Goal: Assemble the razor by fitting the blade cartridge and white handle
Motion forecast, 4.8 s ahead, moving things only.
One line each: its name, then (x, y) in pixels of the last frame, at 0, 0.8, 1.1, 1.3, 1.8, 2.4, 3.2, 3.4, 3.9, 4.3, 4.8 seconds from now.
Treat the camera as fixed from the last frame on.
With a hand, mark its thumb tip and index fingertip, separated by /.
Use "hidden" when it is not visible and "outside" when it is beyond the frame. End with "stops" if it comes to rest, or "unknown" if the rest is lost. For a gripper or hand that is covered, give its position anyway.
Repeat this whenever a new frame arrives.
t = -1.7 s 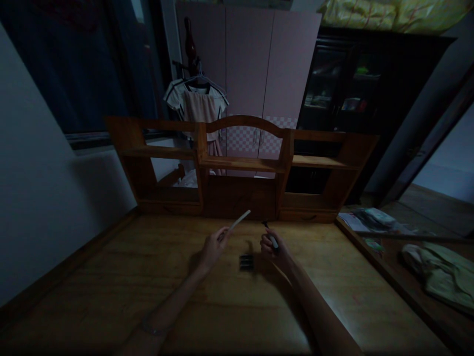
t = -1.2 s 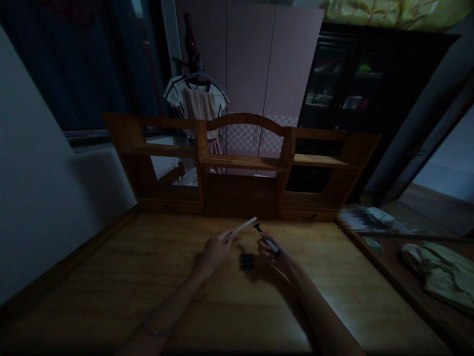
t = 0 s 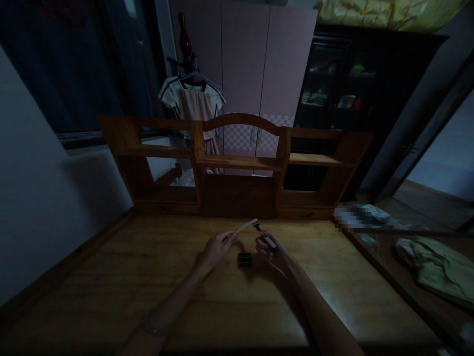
white toothbrush-shaped brush: (239, 230) (237, 229) (241, 230) (242, 230) (242, 231) (236, 227) (221, 232) (219, 253) (215, 267) (210, 285) (210, 285)
dark razor blade cartridge: hidden hidden hidden hidden hidden hidden hidden hidden (249, 259) (249, 258) (248, 247)
left hand: (235, 236)/(238, 234) (234, 235)/(236, 233) (238, 236)/(241, 234) (238, 236)/(241, 234) (238, 237)/(240, 235) (233, 235)/(234, 231) (220, 235)/(219, 236) (219, 249)/(218, 251) (247, 263)/(249, 262) (249, 267)/(250, 266) (250, 249)/(247, 249)
right hand: (261, 233)/(268, 246) (262, 234)/(270, 244) (263, 234)/(270, 243) (263, 233)/(271, 242) (264, 232)/(272, 243) (264, 232)/(272, 243) (266, 230)/(274, 241) (270, 230)/(276, 240) (269, 232)/(276, 241) (269, 232)/(276, 241) (267, 230)/(271, 239)

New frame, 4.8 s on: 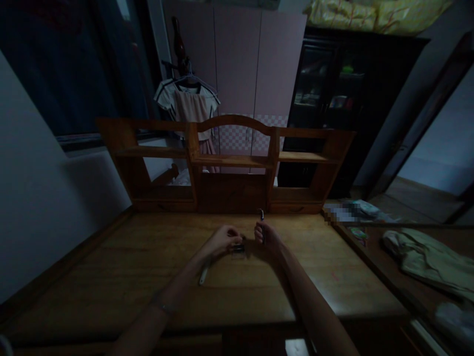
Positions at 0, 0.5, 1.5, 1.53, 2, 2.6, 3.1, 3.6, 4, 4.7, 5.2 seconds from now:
black and silver razor handle: (261, 223) (252, 229) (249, 236) stops
dark razor blade cartridge: (241, 238) (236, 227) (237, 232) stops
left hand: (242, 240)/(240, 240) (235, 227)/(236, 227) (234, 234)/(238, 226) (234, 234)/(238, 226) (235, 235)/(240, 227) (236, 236)/(241, 229) (237, 237)/(241, 230) (236, 234)/(239, 229) stops
right hand: (258, 222)/(262, 230) (253, 222)/(250, 235) (246, 234)/(256, 246) (246, 233)/(256, 246) (245, 234)/(256, 246) (245, 237)/(257, 248) (245, 237)/(257, 248) (244, 235)/(250, 248) (244, 236)/(247, 247) stops

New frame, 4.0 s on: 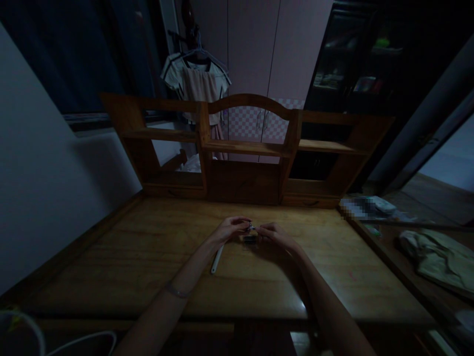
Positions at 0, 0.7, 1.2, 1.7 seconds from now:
black and silver razor handle: (261, 229) (262, 229) (262, 230) (267, 218)
dark razor blade cartridge: (250, 225) (250, 225) (249, 226) (257, 208)
left hand: (248, 224)/(251, 221) (250, 224)/(250, 221) (250, 223)/(250, 221) (232, 220)/(232, 218)
right hand: (258, 229)/(261, 240) (258, 229)/(259, 239) (258, 228)/(259, 238) (266, 217)/(264, 219)

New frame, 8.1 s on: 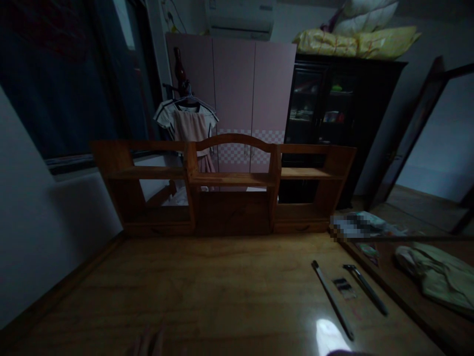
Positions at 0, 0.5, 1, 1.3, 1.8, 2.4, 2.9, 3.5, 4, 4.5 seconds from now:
white toothbrush-shaped brush: (332, 300) (332, 300) (332, 300) (332, 300) (321, 298) (213, 312) (208, 311) stops
black and silver razor handle: (367, 290) (367, 290) (367, 290) (367, 290) (352, 287) (244, 278) (257, 281) (256, 280) (257, 279) (253, 258)
clear plastic cartridge case: (345, 289) (345, 289) (345, 289) (345, 289) (335, 286) (233, 280) stops
dark razor blade cartridge: (349, 267) (349, 267) (349, 267) (349, 267) (331, 271) (233, 267) (248, 264) (247, 260) (247, 261) (241, 250)

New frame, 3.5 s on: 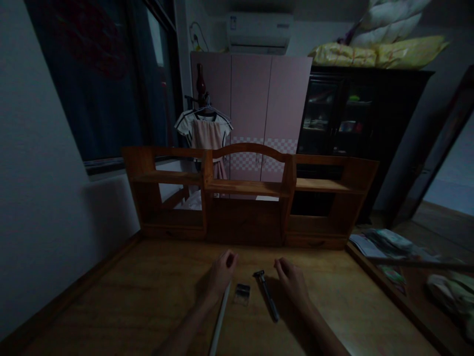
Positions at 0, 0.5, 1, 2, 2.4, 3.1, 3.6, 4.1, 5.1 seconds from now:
black and silver razor handle: (268, 297) (268, 296) (265, 272) (265, 277) (266, 276) (267, 278) (268, 279) (274, 276) (286, 272)
dark razor blade cartridge: (258, 274) (259, 275) (252, 262) (250, 270) (252, 270) (254, 269) (254, 271) (253, 269) hidden
left hand: (236, 256)/(236, 262) (234, 255)/(236, 258) (245, 263)/(248, 261) (249, 269)/(253, 267) (246, 262)/(252, 267) (252, 270)/(254, 269) (251, 268)/(256, 272) (253, 272)/(257, 274) (247, 299)/(245, 296)
right hand: (279, 263)/(276, 271) (264, 282)/(268, 286) (265, 275)/(263, 273) (264, 278)/(260, 276) (265, 277)/(262, 276) (264, 277)/(263, 279) (264, 276)/(263, 283) unknown

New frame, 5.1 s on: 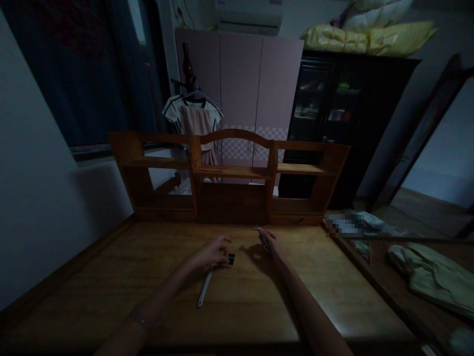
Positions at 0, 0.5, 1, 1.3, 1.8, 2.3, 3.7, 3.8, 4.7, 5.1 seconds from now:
spare dark razor blade cartridge: hidden hidden hidden hidden hidden hidden hidden hidden (233, 247) (237, 238)

